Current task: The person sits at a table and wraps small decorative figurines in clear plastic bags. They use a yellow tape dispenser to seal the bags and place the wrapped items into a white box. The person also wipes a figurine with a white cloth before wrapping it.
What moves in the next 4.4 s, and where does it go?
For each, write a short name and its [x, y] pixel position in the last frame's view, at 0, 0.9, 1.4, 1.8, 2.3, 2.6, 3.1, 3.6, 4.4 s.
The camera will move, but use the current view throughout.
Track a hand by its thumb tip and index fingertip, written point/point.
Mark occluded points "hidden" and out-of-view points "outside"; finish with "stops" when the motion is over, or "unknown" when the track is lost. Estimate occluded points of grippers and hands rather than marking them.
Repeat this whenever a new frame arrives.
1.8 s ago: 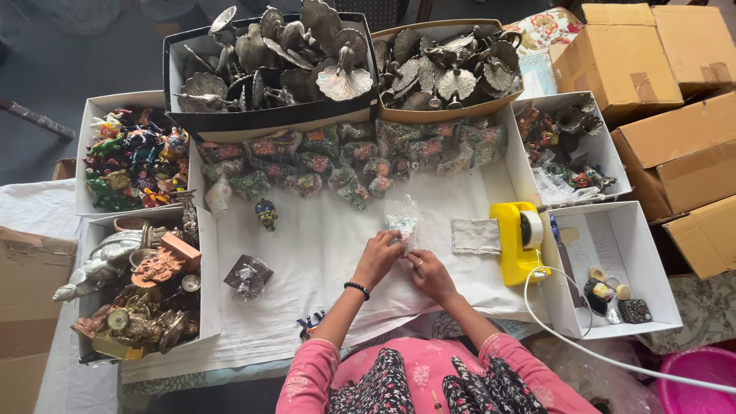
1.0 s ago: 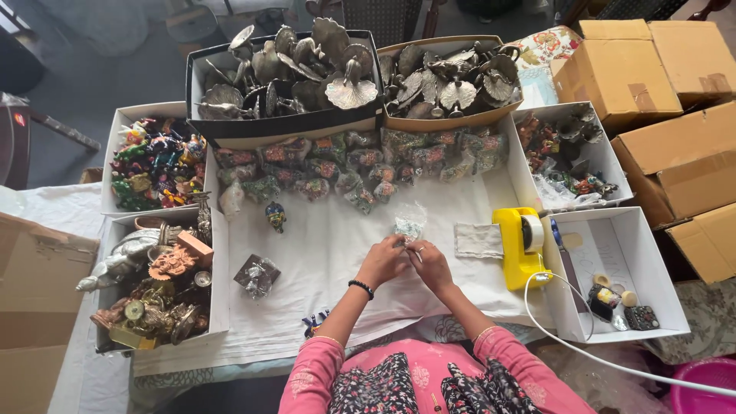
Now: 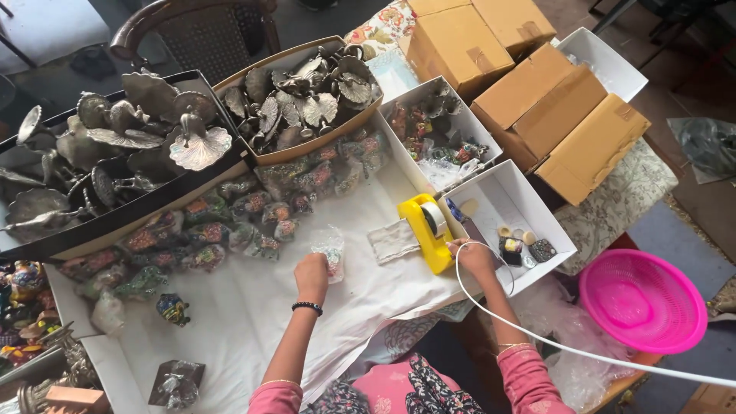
figurine in clear plastic bag: [331, 260] [330, 256] [329, 257] [330, 256] [325, 260] [321, 256] [319, 259] [322, 263] [309, 263]
right hand: [448, 244]/[452, 244] [459, 256]/[470, 242] [459, 258]/[469, 244] [475, 264]/[481, 248] [337, 271]/[343, 245] [328, 268]/[328, 254] [328, 264]/[341, 230] [329, 241]/[331, 241] [426, 243]/[430, 235]

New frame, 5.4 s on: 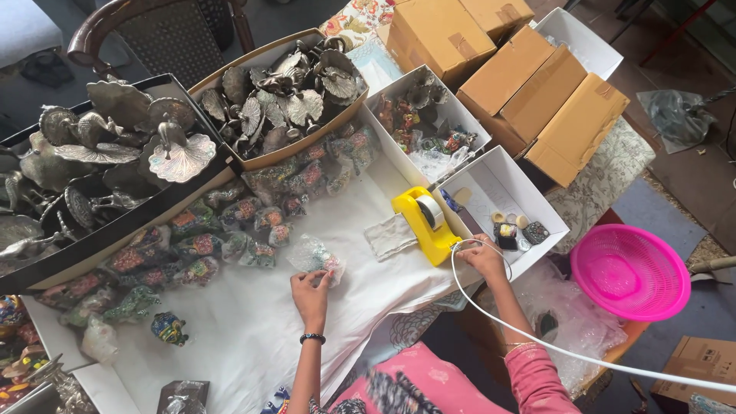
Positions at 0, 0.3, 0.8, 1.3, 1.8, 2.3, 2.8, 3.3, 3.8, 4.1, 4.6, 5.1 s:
figurine in clear plastic bag: [320, 262] [317, 261] [314, 265] [306, 260] [309, 263] [318, 285] [327, 289] stops
left hand: [330, 273]/[324, 273] [329, 272]/[323, 272] [324, 274]/[319, 276] [321, 273]/[319, 273] [324, 274]/[318, 274] [316, 281]/[317, 277] [324, 295]/[321, 287] [324, 293]/[318, 280] [333, 304]/[319, 284] [325, 297]/[317, 286] [329, 296]/[323, 287] [334, 299]/[319, 280]
right hand: [457, 255]/[467, 243] [465, 254]/[468, 243] [348, 282]/[351, 276] [320, 265]/[316, 239] [314, 237]/[317, 231] [329, 293]/[322, 271] [337, 288]/[335, 279] [334, 289]/[328, 269] [333, 283]/[333, 279] [333, 288]/[332, 284] [337, 297]/[332, 295] [344, 298]/[340, 296]

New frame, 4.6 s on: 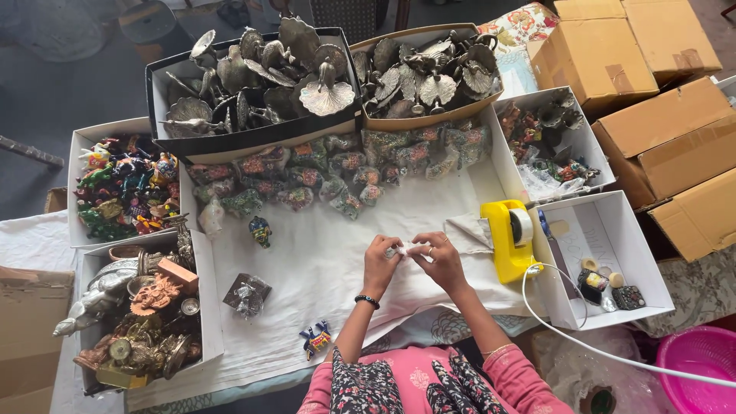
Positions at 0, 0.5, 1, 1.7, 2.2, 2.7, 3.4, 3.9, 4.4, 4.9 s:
figurine in clear plastic bag: [403, 251] [402, 249] [404, 244] [400, 233] [418, 254] [411, 252] [423, 254] [422, 256] [416, 252] [416, 251]
left hand: [403, 254]/[401, 244] [406, 259]/[399, 238] [409, 256]/[400, 232] [410, 246]/[391, 213] [422, 242]/[420, 237] [412, 242]/[411, 236] [419, 249]/[420, 239] [416, 251]/[421, 239] stops
right hand: [412, 255]/[410, 250] [415, 261]/[413, 258] [430, 270]/[415, 248] [518, 254]/[516, 243] [431, 247]/[443, 222] [424, 251]/[420, 245] [426, 241]/[424, 224] [430, 254]/[424, 244] [445, 277]/[439, 262] [540, 247]/[538, 249]

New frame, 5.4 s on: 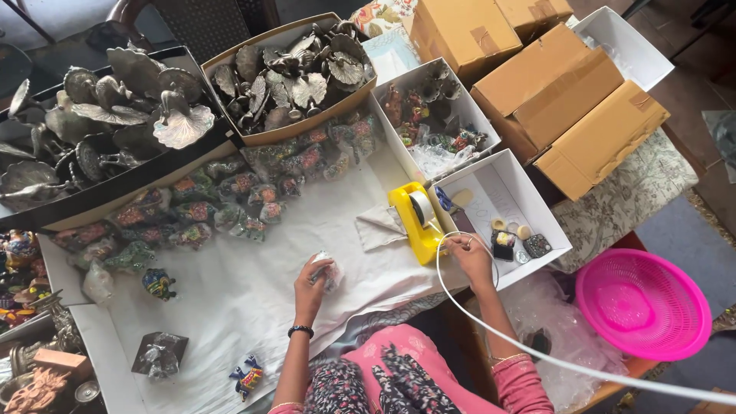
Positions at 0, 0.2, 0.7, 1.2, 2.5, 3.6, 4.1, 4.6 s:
left hand: [326, 273]/[329, 261] [326, 271]/[329, 261] [326, 273]/[329, 264] [325, 277]/[329, 267] [314, 281]/[317, 265] [309, 284]/[314, 265] [307, 288]/[317, 266] [309, 290]/[322, 265]
right hand: [447, 241]/[449, 241] [445, 250]/[447, 245] [445, 253]/[462, 250] [446, 250]/[455, 257] [324, 275]/[333, 263] [316, 277]/[329, 263] [321, 278]/[334, 263] [328, 272]/[337, 259]

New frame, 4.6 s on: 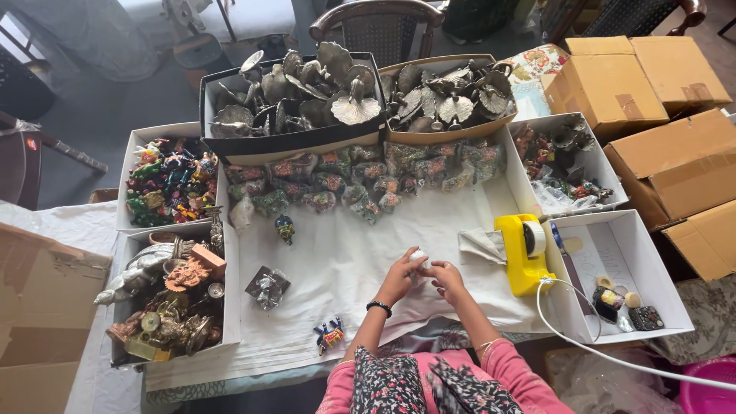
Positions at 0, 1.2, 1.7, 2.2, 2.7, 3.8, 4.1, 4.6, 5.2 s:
figurine in clear plastic bag: [417, 266] [410, 276] [398, 273] [389, 282] [400, 281] [295, 217] [352, 259] [385, 249] [276, 233]
white wiping cloth: [482, 246] [482, 246] [482, 246] [482, 246] [482, 246] [482, 246] [483, 250] [391, 237] [398, 259]
left hand: [407, 277]/[428, 259] [396, 263]/[396, 251] [381, 251]/[399, 249] [367, 263]/[394, 258] [391, 266]/[404, 264] [273, 218]/[282, 210] [334, 258]/[343, 243] [390, 253]/[386, 237] [291, 239]/[265, 226]
right hand: [424, 270]/[432, 263] [405, 273]/[413, 264] [387, 259]/[384, 261] [385, 259]/[380, 256] [398, 251]/[399, 258] [409, 272]/[408, 277] [478, 260]/[487, 241] [388, 246]/[384, 234] [404, 253]/[406, 255]

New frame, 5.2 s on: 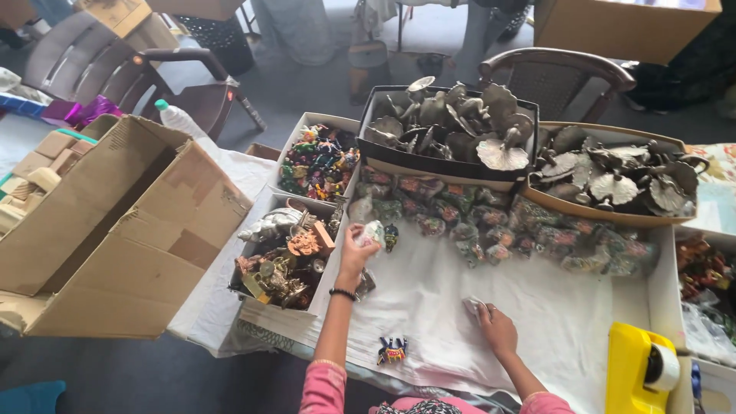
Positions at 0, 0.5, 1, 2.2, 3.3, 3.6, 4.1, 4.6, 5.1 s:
figurine in clear plastic bag: [370, 237] [366, 217] [362, 219] [359, 215] [362, 213] [356, 219] stops
white wiping cloth: [473, 307] [471, 301] [471, 299] [469, 302] [469, 299] [466, 295] [467, 304] [510, 312] [514, 305]
dark blue-green painted figurine: [391, 237] [391, 237] [391, 237] [391, 237] [391, 237] [391, 237] [391, 237] [385, 230] [417, 262]
left hand: [380, 246]/[363, 227] [370, 232]/[360, 214] [357, 236]/[359, 219] [355, 233]/[361, 213] [357, 231]/[359, 213] [364, 244]/[360, 222] [382, 305]/[381, 293] [396, 249]/[394, 228] [409, 273]/[415, 262]
right hand: [481, 304]/[482, 307] [479, 302]/[479, 306] [479, 301]/[484, 303] [478, 303]/[484, 304] [478, 299]/[483, 303] [476, 297]/[482, 299] [475, 300]/[479, 301] [509, 332]/[524, 307] [506, 338]/[516, 316]

